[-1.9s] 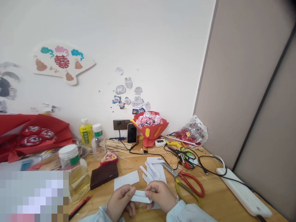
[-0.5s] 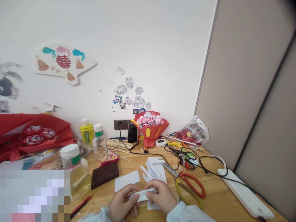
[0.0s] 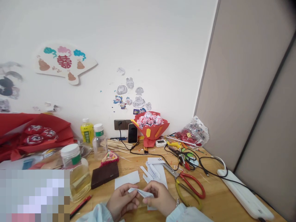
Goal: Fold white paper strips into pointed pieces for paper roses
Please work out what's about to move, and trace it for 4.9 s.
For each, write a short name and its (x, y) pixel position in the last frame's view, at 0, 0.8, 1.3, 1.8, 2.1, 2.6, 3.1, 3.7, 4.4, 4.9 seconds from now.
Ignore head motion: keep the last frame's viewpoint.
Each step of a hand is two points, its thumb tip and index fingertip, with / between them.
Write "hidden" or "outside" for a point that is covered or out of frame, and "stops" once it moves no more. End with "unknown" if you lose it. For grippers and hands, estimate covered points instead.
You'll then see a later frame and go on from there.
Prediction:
narrow folded white paper strip: (141, 193) (142, 195) (141, 192) (140, 191) (139, 191) (138, 187) (139, 187) (138, 190) (137, 200) (137, 199)
left hand: (138, 192)/(138, 190) (136, 186)/(138, 189) (135, 183)/(134, 195) (134, 183)/(133, 194) (133, 183)/(132, 190) (131, 181)/(130, 185) (130, 181)/(130, 185) (131, 182)/(131, 186) (136, 188)/(135, 201) (133, 185)/(134, 199)
right hand: (143, 202)/(144, 195) (143, 195)/(143, 196) (143, 195)/(142, 194) (143, 194)/(142, 194) (143, 193)/(143, 196) (143, 194)/(146, 196) (144, 192)/(148, 196) (143, 195)/(147, 200) (141, 204)/(145, 211) (140, 204)/(146, 210)

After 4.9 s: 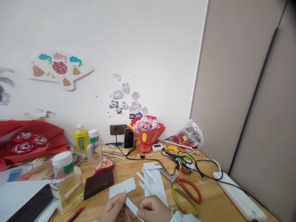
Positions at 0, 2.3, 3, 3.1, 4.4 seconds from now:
narrow folded white paper strip: (133, 208) (138, 192) (148, 184) (147, 184) hidden
small white paper rectangle: (123, 187) (123, 187) (127, 191) (127, 191) (125, 184)
right hand: (136, 212)/(141, 219) (143, 194)/(147, 206) (154, 189)/(152, 191) (153, 190)/(152, 192) (151, 189)/(149, 188)

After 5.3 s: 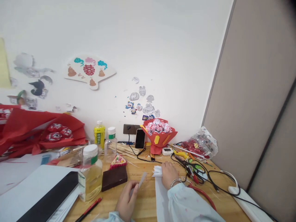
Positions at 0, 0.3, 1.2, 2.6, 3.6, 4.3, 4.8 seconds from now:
small white paper rectangle: (141, 181) (142, 180) (142, 181) (145, 191) (143, 184) (143, 185) (142, 188)
bunch of folded white paper pieces: (158, 171) (155, 169) (162, 168) (149, 174) stops
left hand: (139, 185)/(140, 186) (139, 185)/(140, 187) (140, 185)/(141, 187) (144, 192)/(142, 187) (141, 187)/(131, 170) (143, 190)/(141, 179) (143, 189)/(140, 183)
right hand: (165, 174)/(161, 169) (162, 172)/(157, 167) (156, 170)/(156, 168) (156, 185)/(156, 181) (151, 193)/(153, 194) (147, 193)/(149, 192) (146, 193)/(148, 194)

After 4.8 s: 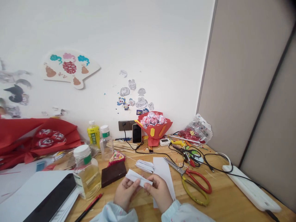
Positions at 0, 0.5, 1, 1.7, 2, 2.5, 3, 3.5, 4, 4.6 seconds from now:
left hand: (140, 180)/(138, 175) (140, 180)/(138, 178) (138, 178)/(137, 178) (135, 175)/(134, 180) (136, 175)/(134, 179) (145, 183)/(145, 185) (143, 180)/(145, 187) (134, 172)/(141, 189) (132, 170)/(138, 186) (132, 171)/(136, 186)
right hand: (144, 183)/(146, 184) (144, 181)/(146, 186) (144, 182)/(146, 187) (144, 184)/(145, 190) (144, 184)/(145, 189) (145, 181)/(147, 188) (144, 183)/(146, 189) (143, 184)/(145, 189) (143, 185)/(145, 188) (145, 187)/(144, 183)

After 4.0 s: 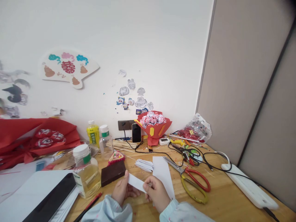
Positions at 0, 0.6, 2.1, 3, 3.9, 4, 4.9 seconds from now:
small white paper rectangle: (136, 183) (139, 180) (136, 174) (137, 174) (139, 177) stops
left hand: (132, 170)/(137, 185) (131, 170)/(136, 185) (144, 179)/(144, 188) (141, 183)/(141, 189) (145, 184)/(144, 193) stops
right hand: (143, 184)/(145, 187) (145, 186)/(143, 182) (146, 184)/(142, 178) (145, 188)/(141, 184) (147, 185)/(146, 179) (146, 186)/(146, 180) (145, 185)/(145, 184)

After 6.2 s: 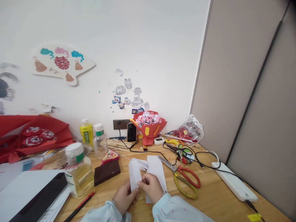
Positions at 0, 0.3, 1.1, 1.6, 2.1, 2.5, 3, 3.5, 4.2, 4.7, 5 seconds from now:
small white paper rectangle: (135, 176) (135, 176) (139, 171) (135, 172) (134, 172) (132, 172) (134, 172) (134, 173) (133, 173) stops
left hand: (142, 187)/(138, 191) (141, 187)/(137, 191) (135, 191)/(137, 176) (138, 189)/(138, 190) (139, 183)/(136, 182) (137, 182)/(134, 182) (136, 180)/(134, 176) (138, 182)/(136, 178) stops

